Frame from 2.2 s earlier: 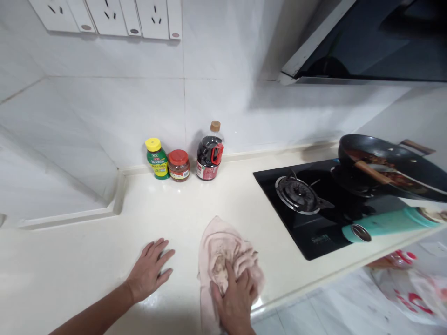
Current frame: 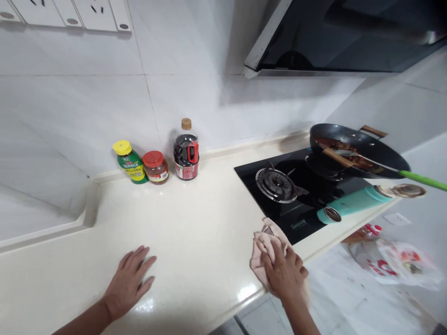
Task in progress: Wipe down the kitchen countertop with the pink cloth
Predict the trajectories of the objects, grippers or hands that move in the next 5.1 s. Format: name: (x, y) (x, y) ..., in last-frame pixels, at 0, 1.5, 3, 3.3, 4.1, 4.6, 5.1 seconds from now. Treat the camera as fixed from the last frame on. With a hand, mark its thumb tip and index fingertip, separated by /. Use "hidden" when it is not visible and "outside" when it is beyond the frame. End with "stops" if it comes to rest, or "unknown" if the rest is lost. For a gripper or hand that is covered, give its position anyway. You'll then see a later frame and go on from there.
pink cloth: (274, 254) (187, 210) (313, 260) (284, 274) (245, 312) (266, 293) outside
left hand: (150, 275)/(155, 260) (147, 276)/(154, 262) (150, 272)/(155, 256) (151, 273)/(155, 257) outside/(77, 313) outside/(49, 330) outside
right hand: (266, 253)/(273, 241) (174, 219)/(177, 205) (313, 261)/(309, 239) (284, 284)/(284, 260) (248, 326)/(245, 296) (265, 297)/(267, 278) outside

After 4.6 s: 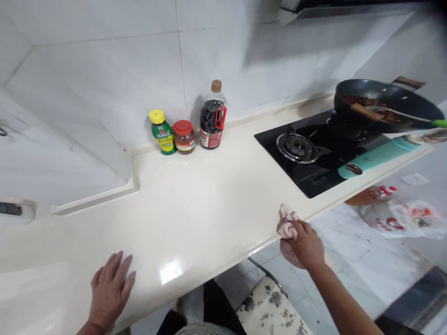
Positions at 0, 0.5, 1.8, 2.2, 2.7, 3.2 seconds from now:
pink cloth: (290, 233) (190, 301) outside (124, 334) outside (212, 271)
left hand: (130, 275)/(131, 255) (132, 277)/(132, 260) (45, 331)/(48, 309) (48, 330)/(50, 309) (38, 334)/(48, 309) (44, 330)/(50, 308)
right hand: (289, 235)/(290, 222) (188, 303)/(185, 284) outside outside/(121, 315) outside (210, 287)/(203, 272)

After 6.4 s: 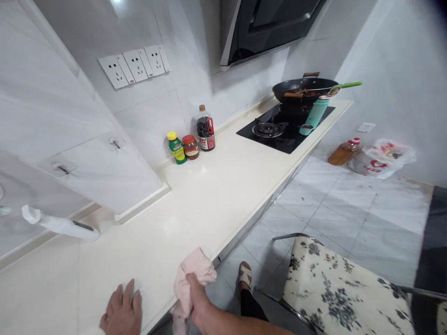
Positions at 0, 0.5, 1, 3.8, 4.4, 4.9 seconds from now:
pink cloth: (192, 279) (216, 249) (249, 209) hidden (180, 299) outside
right hand: (189, 268)/(182, 275) (215, 239)/(213, 244) (247, 204)/(247, 206) unknown

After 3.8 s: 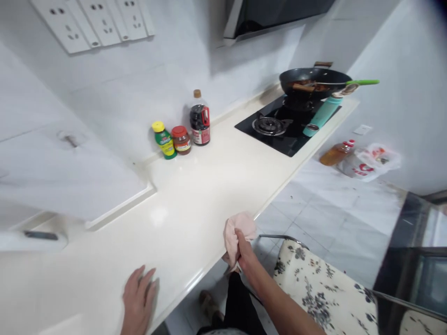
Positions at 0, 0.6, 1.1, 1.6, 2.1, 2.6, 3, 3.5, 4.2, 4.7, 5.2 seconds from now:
pink cloth: hidden (158, 333) outside (148, 319) (160, 301) outside outside (162, 307) (158, 297) (162, 269) (150, 257)
left hand: (152, 286)/(154, 272) outside outside outside/(135, 324) (197, 294)/(184, 269) outside outside (179, 306)/(150, 290) outside outside outside

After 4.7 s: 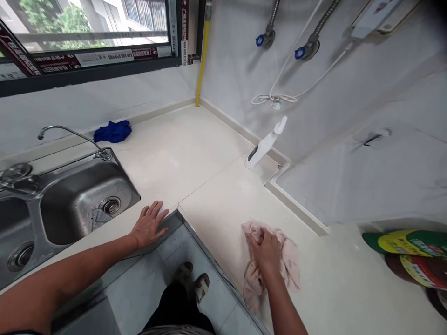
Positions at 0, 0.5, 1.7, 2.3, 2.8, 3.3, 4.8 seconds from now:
pink cloth: (271, 261) (278, 244) (243, 240) (254, 253) (248, 245) hidden (233, 235)
right hand: (253, 235)/(261, 232) (296, 218)/(292, 218) (199, 228)/(198, 232) (219, 259)/(214, 256) (199, 229)/(201, 231) unknown

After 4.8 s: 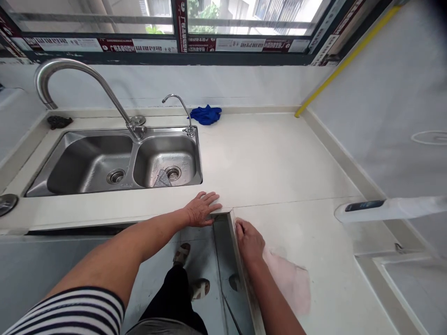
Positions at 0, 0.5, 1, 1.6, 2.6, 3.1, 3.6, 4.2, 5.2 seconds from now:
pink cloth: (285, 279) (299, 312) outside outside outside outside outside (284, 285) (269, 265)
right hand: (240, 225)/(236, 221) (249, 266)/(244, 258) (277, 327)/(273, 321) (255, 282)/(258, 292) (259, 296)/(261, 305) (257, 287)/(259, 295) (257, 291)/(260, 300) (240, 223)/(242, 228) (238, 213)/(239, 217)

